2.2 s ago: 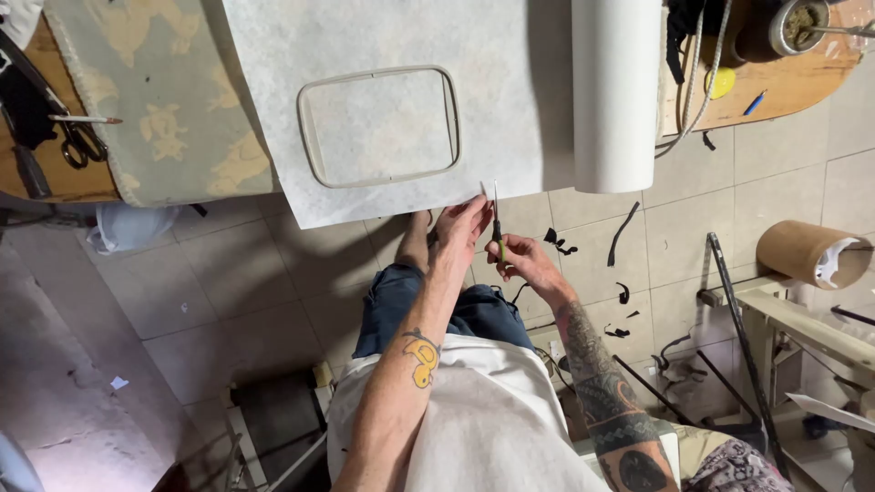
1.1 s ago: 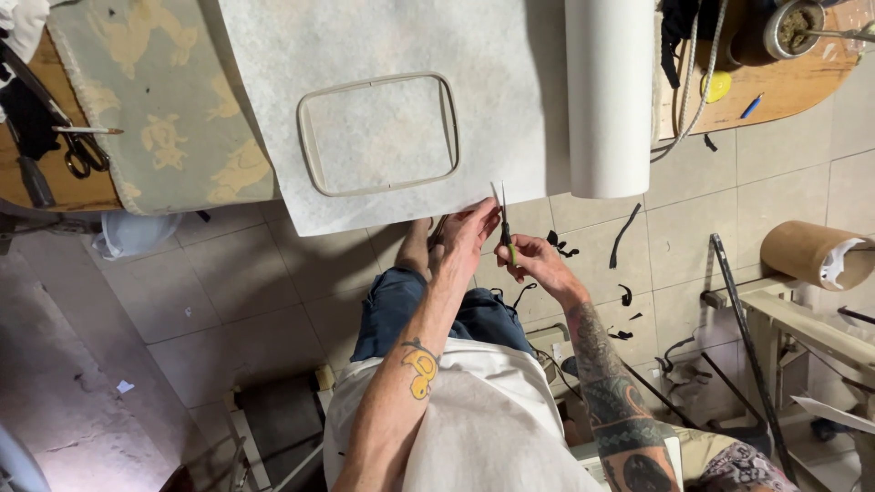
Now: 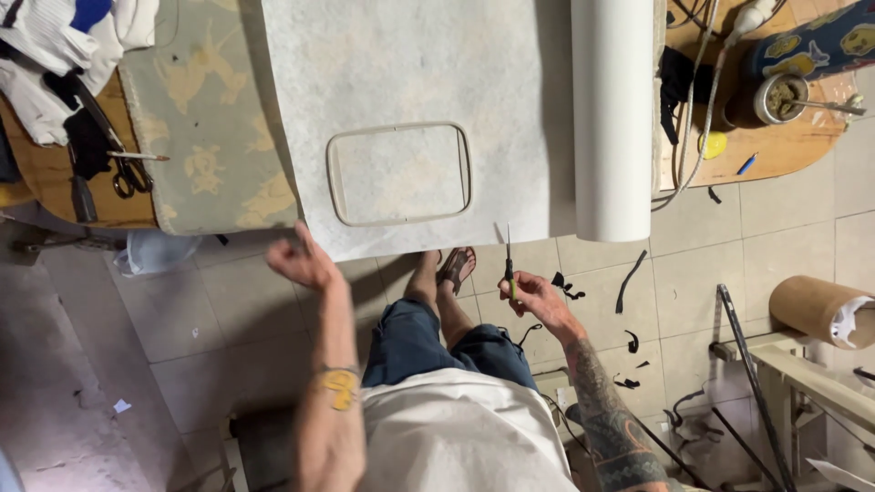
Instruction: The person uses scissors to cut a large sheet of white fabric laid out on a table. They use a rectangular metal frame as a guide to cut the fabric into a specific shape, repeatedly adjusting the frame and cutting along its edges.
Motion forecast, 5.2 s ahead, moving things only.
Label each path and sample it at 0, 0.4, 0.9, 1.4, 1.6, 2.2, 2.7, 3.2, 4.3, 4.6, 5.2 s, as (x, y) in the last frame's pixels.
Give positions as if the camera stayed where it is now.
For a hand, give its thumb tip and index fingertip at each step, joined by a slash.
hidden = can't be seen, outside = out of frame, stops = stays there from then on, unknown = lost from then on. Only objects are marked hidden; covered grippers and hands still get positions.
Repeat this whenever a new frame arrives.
green-handled scissors: (509, 268) (509, 269) (512, 270) (512, 264) (512, 265) (513, 267) (520, 271) (518, 265) (513, 232) (512, 228) (511, 208)
left hand: (305, 226)/(287, 244) (308, 189)/(297, 189) (306, 191)/(296, 191) (304, 190)/(296, 189) (304, 190)/(295, 189) (305, 190)/(295, 188) (425, 235)/(422, 237) (504, 242)/(490, 244) (506, 236)/(495, 239) (505, 239)/(494, 240) (500, 245)/(490, 243)
right hand: (501, 285)/(508, 295) (501, 286)/(508, 296) (504, 285)/(510, 297) (505, 280)/(512, 293) (506, 281)/(513, 293) (508, 282)/(513, 295) (513, 284)/(515, 298) (512, 279)/(515, 293) (506, 248)/(514, 264) (505, 243)/(514, 260) (502, 224)/(512, 239)

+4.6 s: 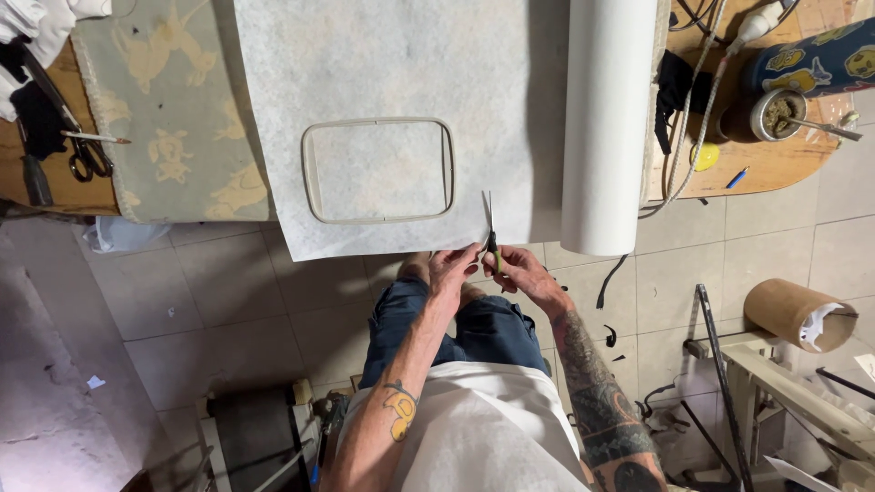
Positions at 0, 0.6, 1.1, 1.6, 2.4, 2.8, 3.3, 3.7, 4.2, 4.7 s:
green-handled scissors: (492, 239) (491, 219) (489, 175) (491, 120) (489, 30) outside outside outside outside outside
white fabric sheet: (372, 123) (371, 117) (370, 100) (372, 82) stops
left hand: (486, 245)/(475, 244) (480, 250)/(471, 247) (483, 250)/(472, 247) (429, 189)/(413, 176) (348, 22)/outside (333, 19)/outside (334, 9)/outside outside (336, 7)/outside (335, 12)/outside
right hand: (483, 254)/(492, 271) (481, 235)/(491, 251) (483, 190)/(492, 210) (481, 135)/(488, 158) (478, 46)/(488, 72) outside/(485, 13) outside outside outside outside

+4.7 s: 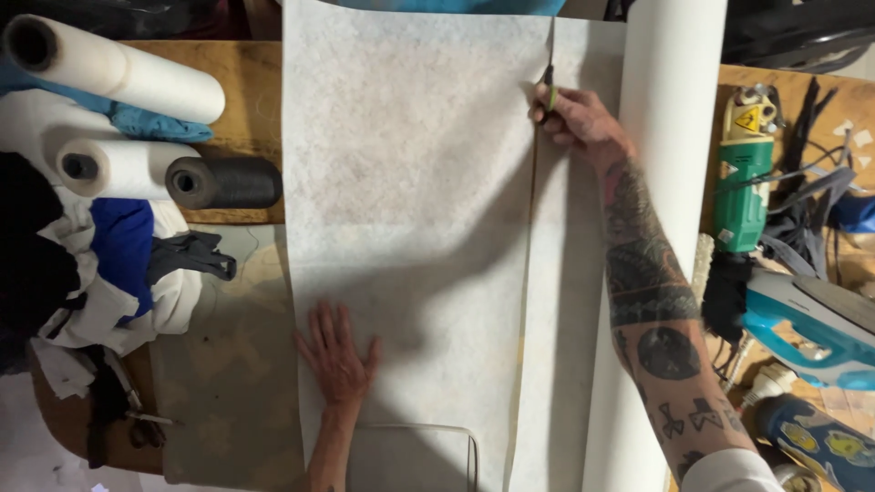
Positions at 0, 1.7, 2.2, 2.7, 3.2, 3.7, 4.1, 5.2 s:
green-handled scissors: (550, 75) outside outside (323, 454) (353, 452) outside (649, 456) (637, 448)
rectangular hoop frame: (410, 465) outside outside (257, 486) (269, 465) stops
white fabric sheet: (410, 260) (281, 246) (106, 276) (63, 280) (12, 285) stops
large roll of white fabric: (656, 225) (656, 225) (656, 225) (656, 225) (656, 225) (656, 225) (618, 253) (616, 286)
left hand: (379, 337)/(341, 306) outside outside unknown
right hand: (538, 90)/(534, 103) outside outside (328, 464)/(321, 446) (342, 470)/(356, 452) outside (616, 468)/(671, 456) (596, 447)/(669, 435)

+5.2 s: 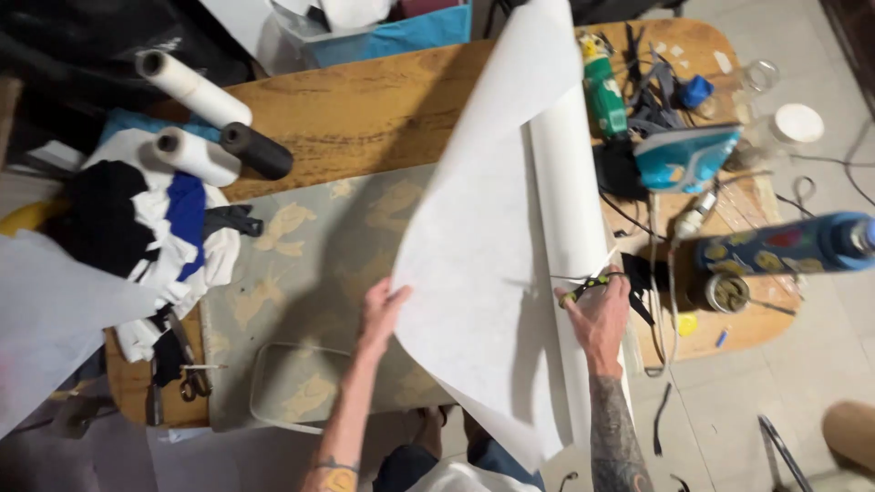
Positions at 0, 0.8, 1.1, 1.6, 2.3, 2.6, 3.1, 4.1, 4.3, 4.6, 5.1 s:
green-handled scissors: (588, 283) (598, 268) (504, 263) (497, 261) (610, 267) (601, 269) (630, 230) (459, 391) (391, 412) (374, 398) (464, 354)
rectangular hoop frame: (312, 388) (312, 388) (312, 388) (312, 388) (312, 388) (312, 388) (312, 388) (282, 402) (189, 456) (258, 418) (399, 367)
large roll of white fabric: (569, 219) (560, 217) (474, 207) (457, 213) (555, 204) (559, 209) (567, 229) (566, 295) stops
left hand: (412, 286)/(406, 277) (567, 221)/(532, 229) (459, 220)/(432, 224) (463, 196)/(425, 205) (498, 229)/(462, 220) (345, 286)/(325, 287) (308, 271)/(306, 274) (235, 409)/(234, 405) (139, 470)/(127, 453) (169, 437)/(163, 419) (350, 386)/(344, 374)
right hand: (557, 291)/(609, 267) (560, 286)/(588, 266) (471, 280)/(503, 251) (471, 278)/(499, 239) (583, 284)/(604, 255) (573, 287)/(614, 256) (609, 245)/(632, 228) (431, 405)/(456, 379) (366, 435)/(385, 401) (349, 406)/(371, 377) (459, 367)/(466, 360)

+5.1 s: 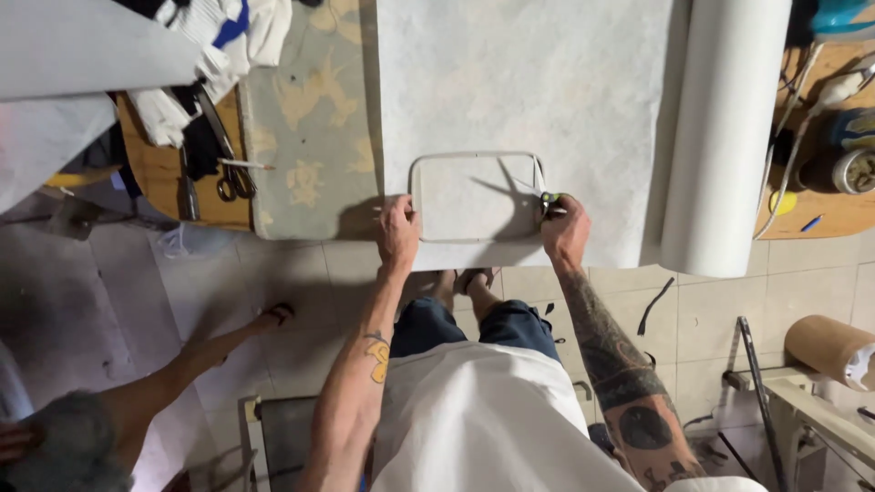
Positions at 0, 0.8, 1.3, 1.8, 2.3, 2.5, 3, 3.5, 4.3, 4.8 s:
green-handled scissors: (545, 195) (600, 273) (586, 320) (581, 312) (751, 250) (747, 245) (750, 263) (573, 303) (608, 325) (578, 306)
large roll of white fabric: (725, 137) (725, 137) (725, 137) (725, 137) (739, 112) (730, 113) (718, 141) (714, 170) stops
left hand: (416, 210)/(411, 196) (427, 231)/(419, 212) (557, 265)/(533, 264) (542, 269)/(528, 269) (395, 147)/(383, 149) (388, 145)/(376, 150) (387, 156)/(378, 153) (446, 229)/(431, 192) (412, 2)/outside (392, 18)/outside
right hand: (536, 208)/(547, 202) (573, 290)/(580, 271) (568, 332)/(572, 337) (570, 330)/(577, 336) (715, 247)/(762, 254) (704, 240)/(757, 244) (710, 266)/(756, 263) (560, 325)/(564, 322) (592, 337)/(596, 338) (566, 310)/(566, 316)

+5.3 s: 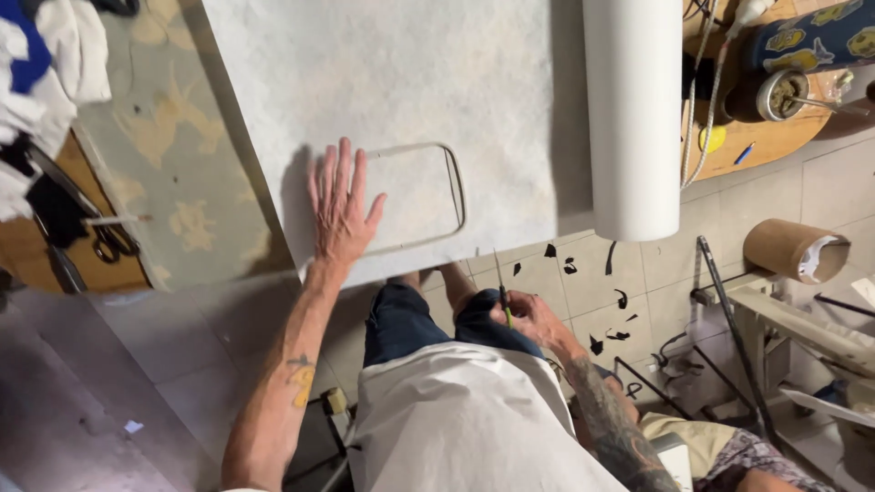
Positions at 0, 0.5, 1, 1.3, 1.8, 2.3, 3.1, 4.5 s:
green-handled scissors: (503, 292) (504, 298) (507, 287) (508, 281) (506, 284) (508, 281) (508, 279) (499, 145)
left hand: (389, 202)/(369, 165) (476, 244)/(459, 254) (493, 246)/(480, 246) (498, 245)/(485, 249) (497, 243)/(485, 246) (498, 243)/(487, 245) (497, 247)/(485, 250) (499, 255)/(493, 261)
right hand: (489, 316)/(496, 316) (496, 314)/(505, 321) (496, 303)/(502, 313) (498, 297)/(506, 308) (496, 300)/(506, 314) (497, 297)/(508, 309) (497, 294)/(508, 310) (482, 161)/(497, 184)

